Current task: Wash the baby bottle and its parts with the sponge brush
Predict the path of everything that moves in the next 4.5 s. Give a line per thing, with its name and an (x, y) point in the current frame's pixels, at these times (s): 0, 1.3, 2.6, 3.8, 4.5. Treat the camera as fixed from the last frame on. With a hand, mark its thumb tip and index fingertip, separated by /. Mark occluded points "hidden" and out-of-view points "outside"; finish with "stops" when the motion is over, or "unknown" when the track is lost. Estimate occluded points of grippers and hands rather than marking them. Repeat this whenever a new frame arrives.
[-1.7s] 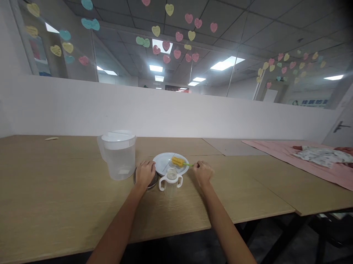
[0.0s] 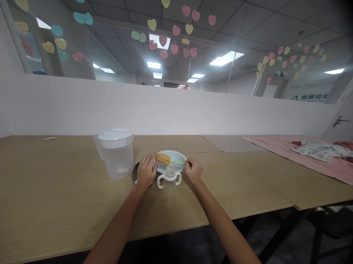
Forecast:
yellow sponge brush with green handle: (170, 161) (173, 154) (183, 163) (184, 159) (181, 156)
thin straw with white weighted ball: (154, 162) (139, 162) (136, 175) stops
left hand: (157, 162)/(158, 154) (143, 158)/(142, 159) (161, 166)/(163, 165) (163, 164)/(164, 164) (160, 163)/(163, 162)
right hand: (188, 163)/(185, 166) (189, 161)/(187, 163) (195, 155)/(193, 160) (201, 153)/(199, 157) (198, 152)/(196, 157)

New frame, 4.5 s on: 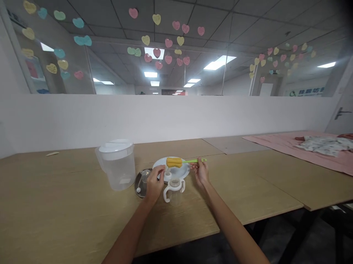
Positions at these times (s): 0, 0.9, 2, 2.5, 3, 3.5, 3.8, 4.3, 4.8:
yellow sponge brush with green handle: (183, 161) (183, 164) (183, 171) (182, 165) (182, 163) (182, 162) (187, 160) (187, 163) hidden
white bottle collar ring: (168, 176) (168, 176) (170, 174) (167, 172) (163, 170) (161, 167) (153, 170) (151, 173) hidden
clear silicone nipple: (161, 174) (152, 170) hidden hidden hidden hidden hidden hidden hidden
left hand: (162, 171)/(165, 169) (151, 171)/(154, 167) (169, 176)/(169, 174) (166, 174)/(166, 171) (164, 172)/(162, 169) (163, 172)/(161, 168) (157, 169)/(155, 168) (154, 170)/(153, 171) (150, 171)/(152, 171)
right hand: (200, 156)/(198, 162) (198, 157)/(196, 164) (195, 163)/(196, 167) (198, 160)/(198, 165) (198, 159)/(198, 164) (196, 159)/(197, 164) (203, 161)/(202, 164) (202, 162)/(201, 165) unknown

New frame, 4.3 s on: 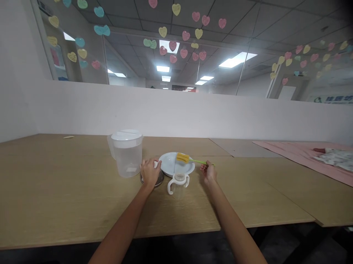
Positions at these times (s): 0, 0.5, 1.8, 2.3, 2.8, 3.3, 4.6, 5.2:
clear baby bottle with white handles: (179, 183) (179, 183) (179, 183) (179, 183) (179, 183) (179, 183) (173, 172) (160, 160)
left hand: (160, 162)/(158, 163) (156, 163)/(157, 163) (156, 170)/(158, 167) (156, 170)/(158, 168) (156, 167)/(155, 164) (156, 167)/(155, 162) (182, 176)/(180, 162) (167, 165)/(171, 155)

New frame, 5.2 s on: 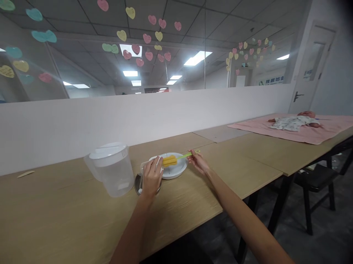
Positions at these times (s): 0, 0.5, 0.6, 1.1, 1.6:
yellow sponge brush with green handle: (177, 158) (173, 163) (172, 164) (180, 153) (191, 153)
clear baby bottle with white handles: (153, 166) (151, 166) (154, 167) (143, 166) (174, 180)
left hand: (162, 168)/(163, 158) (161, 168)/(164, 159) (162, 169)/(165, 160) (153, 167)/(159, 158) (187, 186)/(181, 171)
right hand: (191, 150)/(188, 152) (182, 162)/(179, 161) (181, 164)/(178, 162) (195, 147)/(193, 150) (192, 156)/(193, 154)

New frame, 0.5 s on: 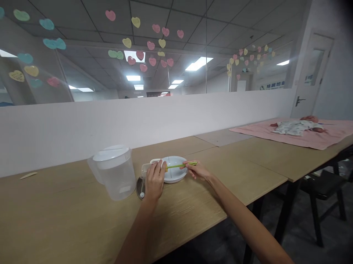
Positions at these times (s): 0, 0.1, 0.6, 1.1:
yellow sponge brush with green handle: (175, 166) (174, 168) (182, 156) (194, 157)
clear baby bottle with white handles: (154, 169) (156, 171) (146, 169) (177, 184)
left hand: (163, 172)/(167, 163) (165, 172)/(168, 164) (156, 171)/(162, 161) (190, 190)/(184, 175)
right hand: (185, 166)/(182, 165) (184, 168)/(181, 166) (198, 151)/(196, 154) (195, 160)/(196, 158)

